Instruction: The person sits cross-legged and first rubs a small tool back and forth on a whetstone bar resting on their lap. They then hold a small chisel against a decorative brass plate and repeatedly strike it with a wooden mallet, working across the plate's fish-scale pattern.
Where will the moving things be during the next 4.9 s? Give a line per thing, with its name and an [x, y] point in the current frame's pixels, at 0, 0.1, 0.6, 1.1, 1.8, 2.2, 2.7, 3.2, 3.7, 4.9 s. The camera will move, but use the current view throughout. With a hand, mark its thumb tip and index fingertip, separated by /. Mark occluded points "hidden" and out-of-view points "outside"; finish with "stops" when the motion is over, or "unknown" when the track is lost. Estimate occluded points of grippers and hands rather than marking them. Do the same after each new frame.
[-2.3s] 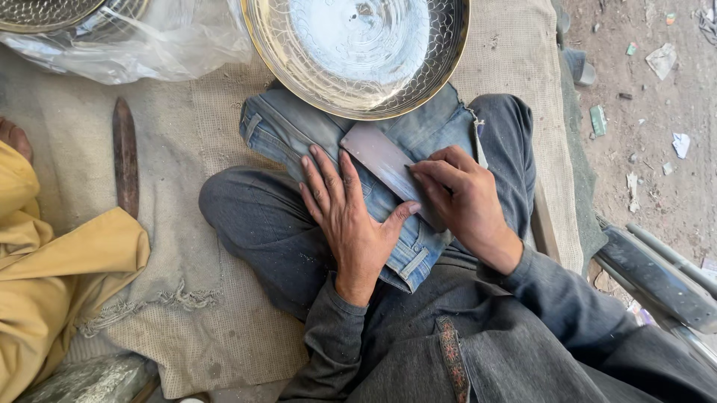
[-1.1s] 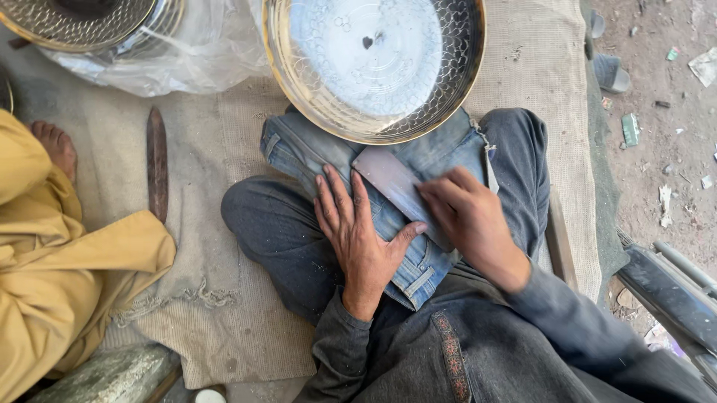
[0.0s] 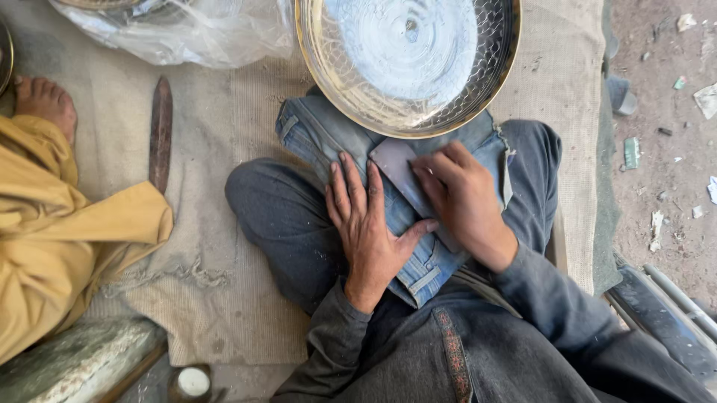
small metal chisel: [412, 163] [421, 172] [443, 197] [451, 208] [405, 163] [402, 160] [398, 157] [405, 167] [412, 177] [398, 156]
left hand: [438, 222]/[369, 161] [437, 221]/[369, 160] [440, 222]/[370, 161] [437, 224]/[370, 163] [434, 223]/[365, 161] [432, 223]/[365, 161] [430, 221]/[362, 159] [428, 221]/[361, 159] [426, 220]/[358, 160] [423, 216]/[355, 154]
right hand: [426, 183]/[421, 170] [432, 187]/[428, 175] [453, 211]/[448, 197] [455, 218]/[450, 204] [417, 175]/[416, 166] [412, 174]/[412, 165] [410, 171]/[409, 161] [415, 181]/[414, 170] [420, 192]/[414, 177] [405, 169]/[404, 160]

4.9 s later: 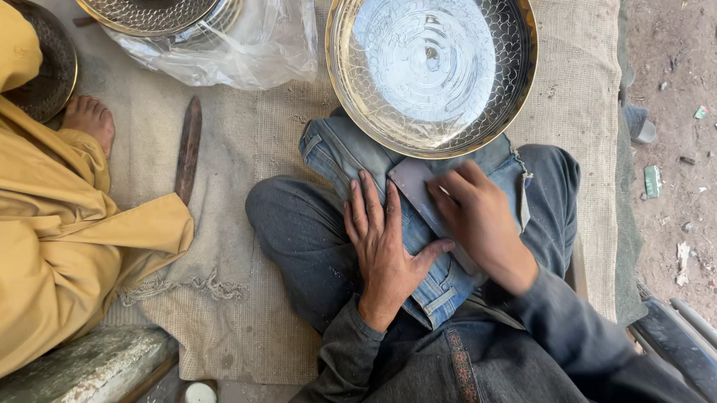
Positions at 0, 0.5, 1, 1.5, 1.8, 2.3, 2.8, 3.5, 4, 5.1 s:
small metal chisel: [430, 184] [431, 186] [422, 178] [426, 181] [455, 215] [447, 200] [437, 184] [464, 218] [464, 219] [435, 181]
right hand: [437, 197]/[436, 188] [441, 203]/[439, 190] [430, 194]/[431, 183] [434, 196]/[433, 185] [460, 227]/[455, 212] [450, 211]/[448, 199] [441, 196]/[444, 187] [469, 230]/[466, 215] [469, 230]/[464, 216] [440, 193]/[442, 186]

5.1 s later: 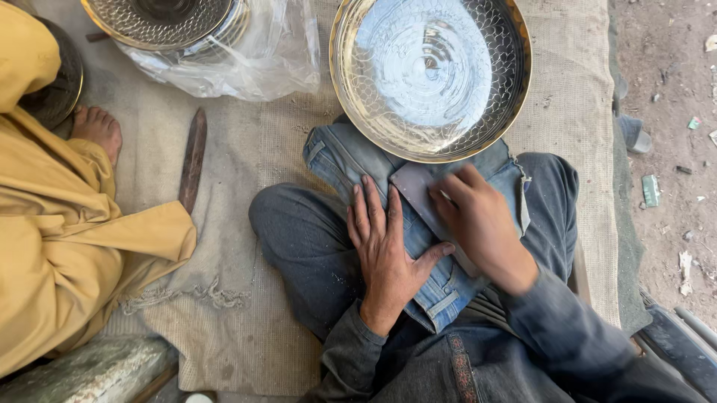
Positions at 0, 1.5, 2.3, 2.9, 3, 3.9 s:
small metal chisel: [431, 187] [435, 196] [424, 188] [457, 224] [449, 209] [443, 196]
right hand: [436, 199]/[438, 191] [441, 208]/[441, 200] [432, 201]/[435, 192] [460, 231]/[458, 220] [453, 222]/[448, 211] [443, 206]/[445, 198]

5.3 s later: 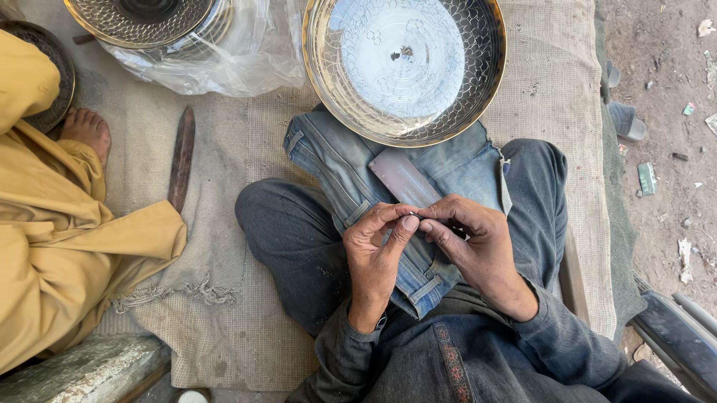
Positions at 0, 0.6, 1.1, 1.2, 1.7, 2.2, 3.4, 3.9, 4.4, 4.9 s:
small metal chisel: [437, 223] [440, 220] [445, 206] [444, 206] [420, 178] [407, 165] [434, 203] [423, 189] [412, 177] [401, 164]
left hand: [416, 220]/[415, 210] [416, 217]/[417, 207] [398, 190]/[373, 161] stops
right hand: [421, 229]/[420, 215] [423, 228]/[421, 214] [450, 219]/[448, 208] [448, 217]/[447, 206] [426, 194]/[427, 183] [415, 182]/[416, 171] [438, 211]/[439, 202] [425, 197]/[426, 188] [417, 188]/[418, 177] [408, 176]/[410, 167]

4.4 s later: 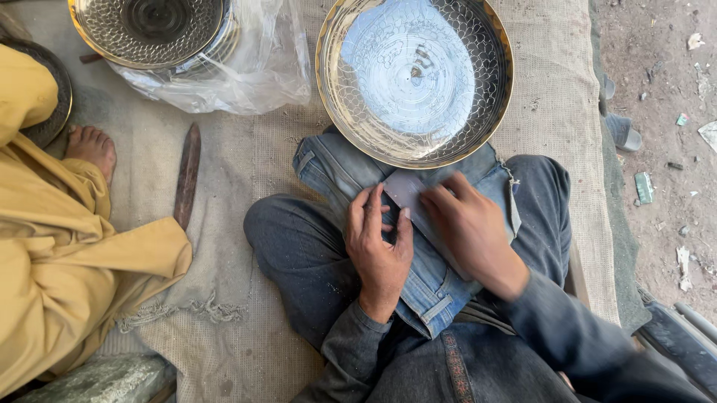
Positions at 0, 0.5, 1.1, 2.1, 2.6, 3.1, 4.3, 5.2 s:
small metal chisel: [421, 195] [410, 183] [429, 200] [446, 223] [449, 224] [447, 221] [418, 190] [412, 184]
right hand: [426, 206]/[427, 195] [417, 194]/[419, 185] [432, 210]/[432, 200] [452, 233]/[452, 224] [453, 234]/[452, 223] [452, 232]/[450, 220] [425, 202]/[427, 193] [419, 195]/[422, 188]

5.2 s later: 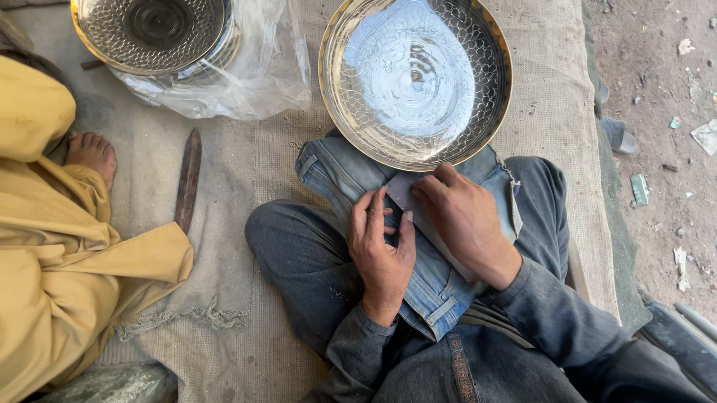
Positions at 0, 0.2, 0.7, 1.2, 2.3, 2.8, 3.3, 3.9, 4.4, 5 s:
small metal chisel: [412, 187] [449, 225] [445, 220] [457, 230] [420, 193] [413, 188] [414, 185] [446, 221] [445, 222] [455, 233]
right hand: [420, 198]/[422, 191] [450, 232]/[453, 225] [449, 229]/[451, 220] [462, 241]/[463, 234] [427, 214]/[425, 199] [422, 206]/[421, 192] [424, 203]/[424, 191] [451, 236]/[449, 224] [450, 234]/[448, 221] [459, 256]/[456, 237]

